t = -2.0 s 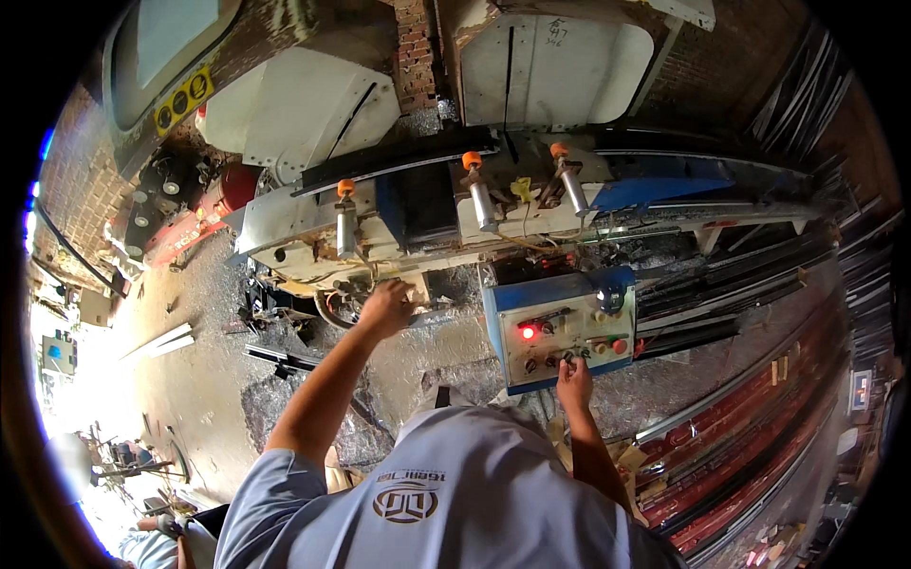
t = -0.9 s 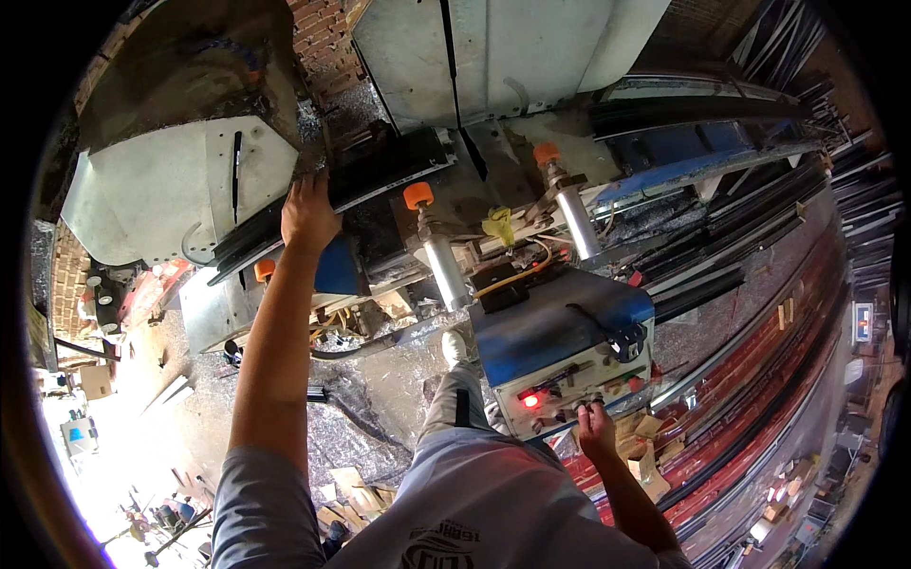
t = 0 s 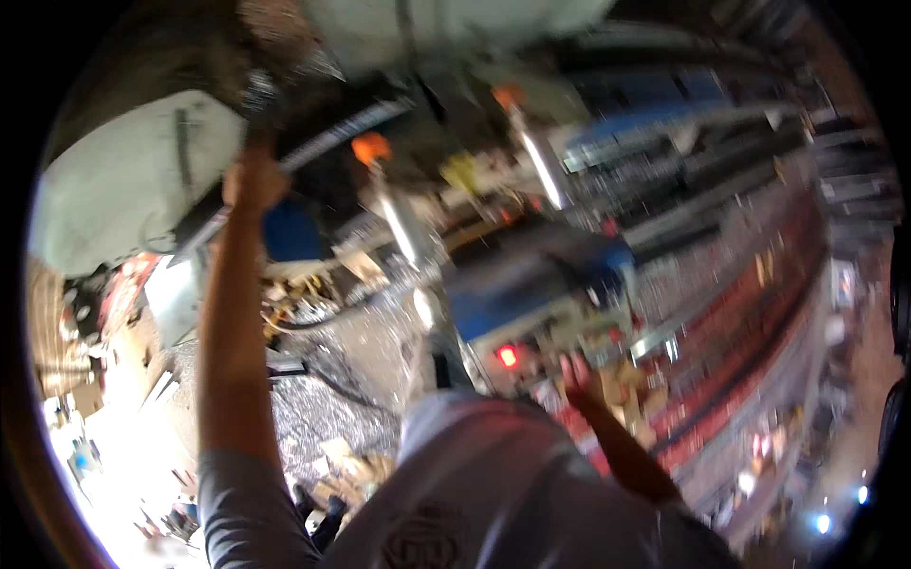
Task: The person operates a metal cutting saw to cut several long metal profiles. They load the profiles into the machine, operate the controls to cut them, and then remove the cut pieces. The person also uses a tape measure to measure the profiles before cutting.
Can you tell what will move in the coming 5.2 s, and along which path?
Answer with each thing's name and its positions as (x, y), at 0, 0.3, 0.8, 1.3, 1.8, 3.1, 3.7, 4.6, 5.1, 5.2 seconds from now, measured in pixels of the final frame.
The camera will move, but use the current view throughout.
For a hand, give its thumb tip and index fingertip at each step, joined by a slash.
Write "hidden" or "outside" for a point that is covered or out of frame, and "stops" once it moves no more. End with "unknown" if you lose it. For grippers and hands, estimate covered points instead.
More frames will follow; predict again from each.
black metal profile with white label strip: (292, 154) (275, 146) (269, 166) (268, 166) (253, 167) stops
left hand: (280, 176)/(268, 141) (278, 165)/(271, 120) (284, 165)/(279, 129) (289, 164)/(282, 132) (398, 436)/(385, 419) (396, 503)/(387, 496) (411, 503)/(403, 496) (449, 497)/(436, 489) (488, 502)/(478, 498) (493, 504)/(483, 500)
right hand: (567, 370)/(564, 362) (575, 361)/(580, 365) (585, 345)/(581, 358) (592, 341)/(594, 332) (578, 344)/(581, 335) (587, 316)/(593, 313) (521, 366)/(524, 351) (576, 314)/(582, 295) (587, 345)/(582, 338) (588, 346)/(584, 341)

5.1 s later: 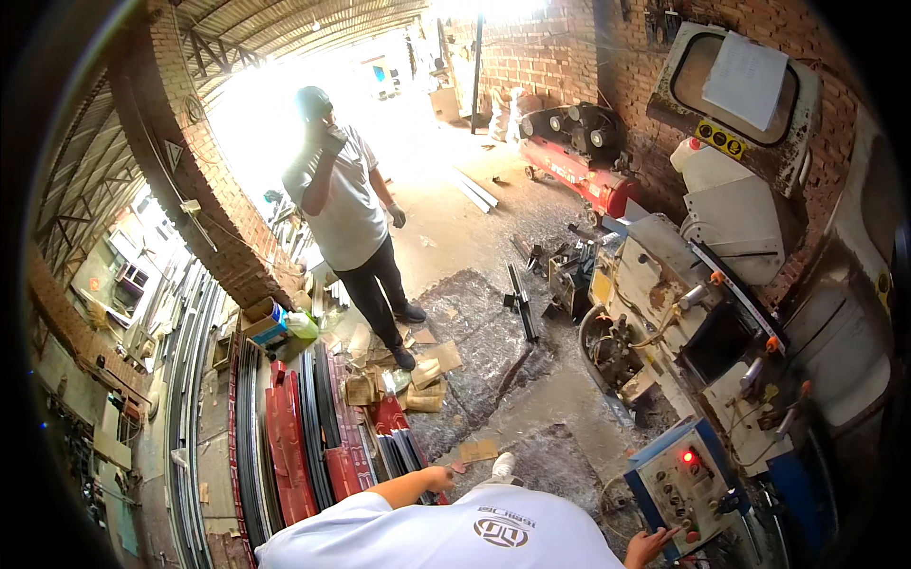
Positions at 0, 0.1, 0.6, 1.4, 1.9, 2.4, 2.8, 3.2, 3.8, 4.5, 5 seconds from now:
left hand: (453, 487)/(451, 479) (449, 493)/(446, 484) (445, 482)/(441, 474) (464, 499)/(461, 491) (472, 532)/(469, 533) (488, 539)/(483, 538) (482, 528)/(476, 528) (468, 521)/(462, 520) (464, 506)/(457, 503) (445, 491)/(440, 488) (449, 489)/(446, 486)
right hand: (653, 538)/(658, 532) (654, 538)/(659, 532) (650, 532)/(663, 528) (652, 541)/(660, 538) (663, 545)/(666, 542) (672, 544)/(672, 543) (665, 543)/(668, 542) (654, 539)/(659, 542) (667, 530)/(677, 530) (695, 512)/(698, 516) (694, 511)/(700, 515)

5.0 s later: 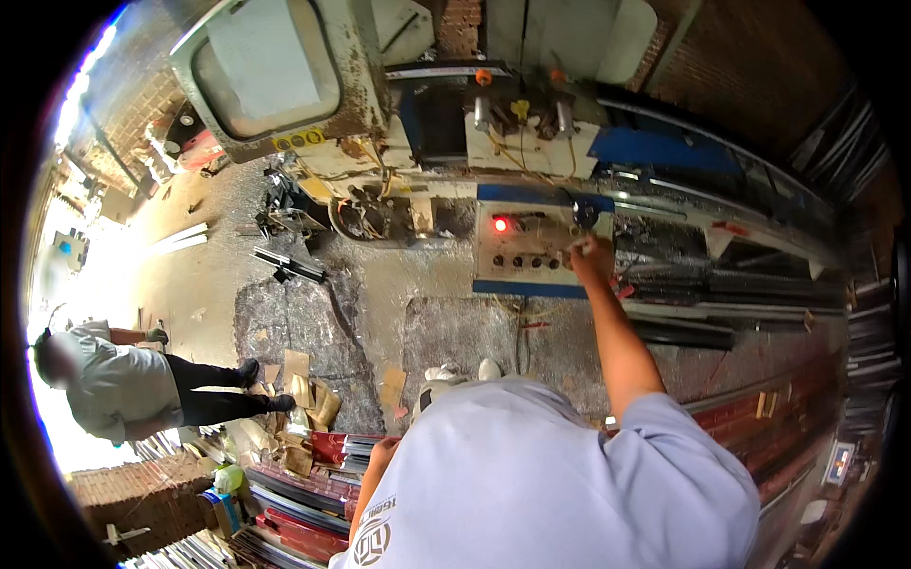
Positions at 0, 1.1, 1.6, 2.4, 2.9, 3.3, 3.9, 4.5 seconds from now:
black metal profile with white label strip: (434, 70) (434, 70) (434, 70) (434, 70) (434, 70) (434, 70) (451, 85) (395, 95)
left hand: (401, 441)/(398, 441) (329, 342)/(329, 345) (310, 323)/(311, 331) (337, 340)/(340, 351) (300, 341)/(302, 349) (276, 323)/(279, 329) (306, 307)/(307, 313) (279, 133)/(289, 135)
right hand: (572, 250)/(581, 247) (447, 202)/(448, 200) (353, 95)/(355, 91) (251, 64)/(246, 62) (325, 86)/(327, 86) (444, 91)/(445, 94) (463, 85)/(459, 93) (410, 85)/(405, 93)

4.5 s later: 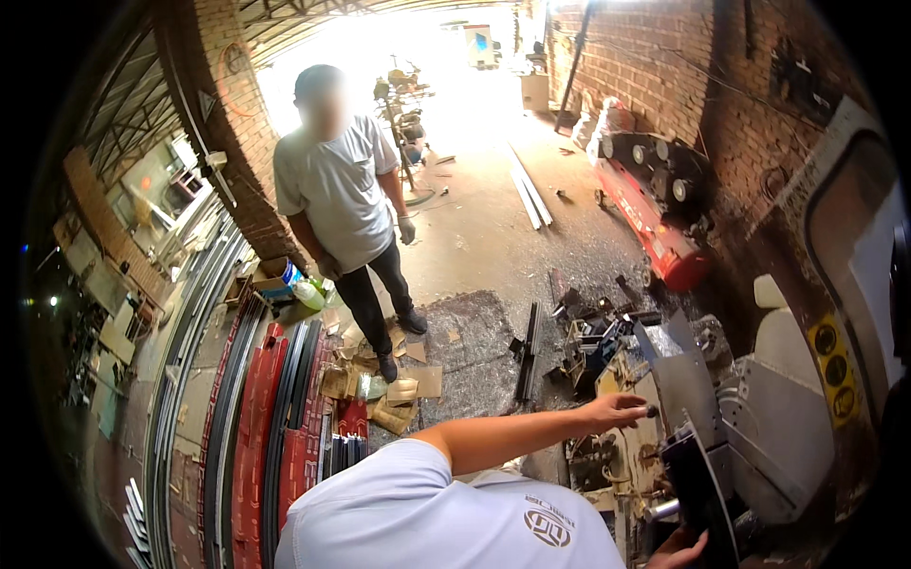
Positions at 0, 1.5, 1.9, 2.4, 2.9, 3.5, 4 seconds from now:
black metal profile with white label strip: (700, 505) (667, 508) (666, 506) (670, 529) (671, 544) (674, 547) outside
left hand: (640, 405)/(643, 403) (639, 419)/(634, 420) (637, 418)/(629, 421) (600, 392)/(595, 399) (464, 393)/(457, 390) (667, 465)/(693, 452) (665, 522)/(684, 510)
right hand: (707, 530)/(703, 515) (674, 547)/(669, 531) (678, 549)/(672, 533) (663, 550)/(667, 539) (662, 557)/(665, 550) (663, 550)/(665, 546) outside

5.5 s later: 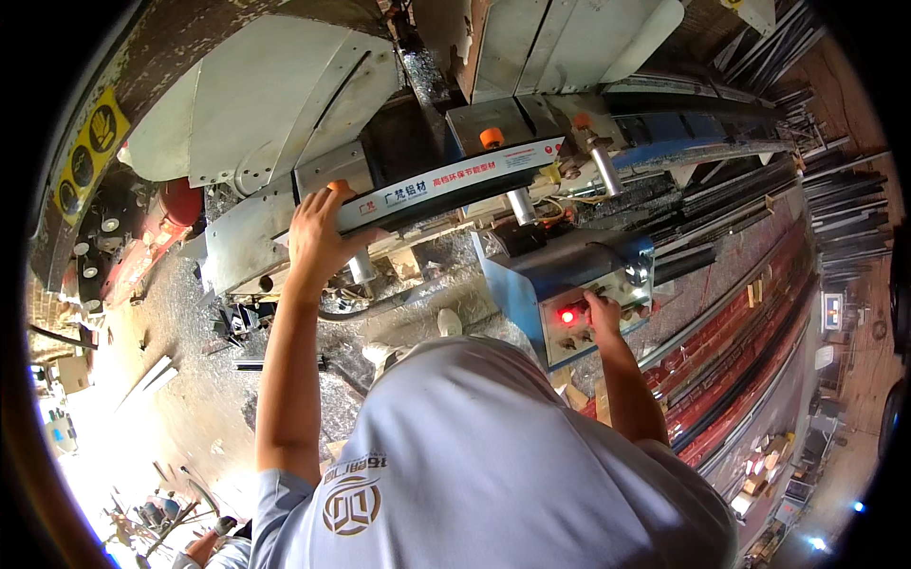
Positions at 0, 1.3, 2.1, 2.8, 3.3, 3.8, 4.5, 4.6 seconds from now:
black metal profile with white label strip: (434, 189) (419, 213) (419, 213) (432, 216) (443, 210) (430, 211) (418, 208) (421, 206)
tape measure: (638, 266) (456, 256) (362, 367) (366, 339) (378, 318) (357, 312) (230, 327) (232, 328)
left hand: (377, 227)/(350, 196) (462, 286)/(445, 266) (377, 373)/(384, 356) (383, 298)/(372, 318) (401, 284)/(384, 303) (382, 279)/(364, 290) (257, 303)/(249, 312) (258, 302)/(251, 311)
right hand: (588, 290)/(588, 307) (531, 273)/(537, 244) (461, 270)/(462, 265) (420, 212)/(414, 215) (426, 192)/(406, 195) (439, 186)/(413, 192) stops

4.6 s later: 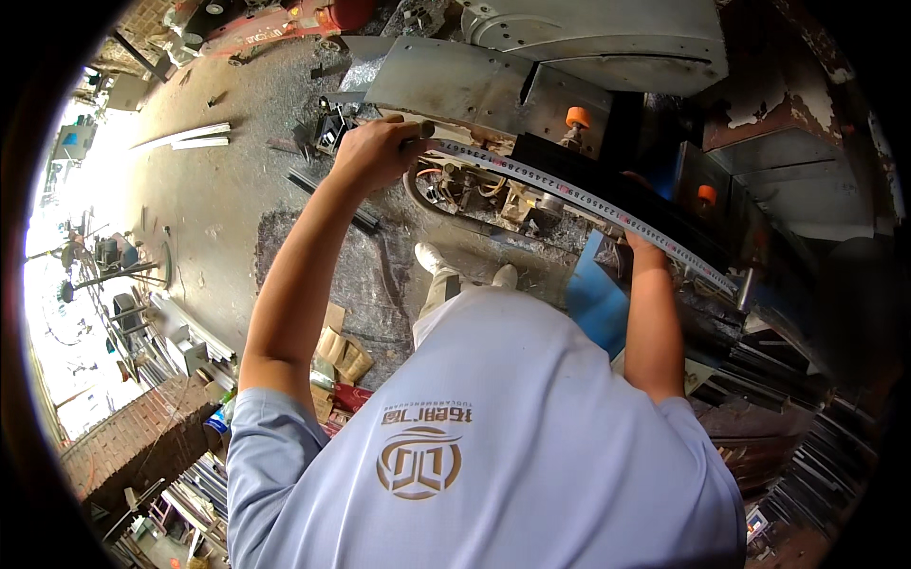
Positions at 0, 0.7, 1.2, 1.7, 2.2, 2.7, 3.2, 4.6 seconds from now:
black metal profile with white label strip: (629, 195) (624, 211) (636, 206) (636, 206) (648, 223) (644, 189) (642, 188) (638, 180)
tape measure: (396, 145) (402, 189) (541, 287) (664, 334) (701, 368) stops
black marker pen: hidden hidden hidden hidden hidden (696, 280) (658, 161) (661, 178)
left hand: (429, 143)/(409, 144) (422, 201)/(415, 200) (585, 253)/(558, 260) (633, 284)/(631, 256) (571, 198)/(605, 163) (612, 189)/(634, 146) (621, 157)/(610, 147) (615, 170)/(615, 147)
right hand: (647, 185)/(628, 174) (638, 182)/(618, 171) (589, 257)/(580, 245) (643, 333)/(665, 319) (663, 369)/(672, 363) (699, 290)/(702, 282) (658, 149)/(646, 155) (667, 174)/(657, 172)

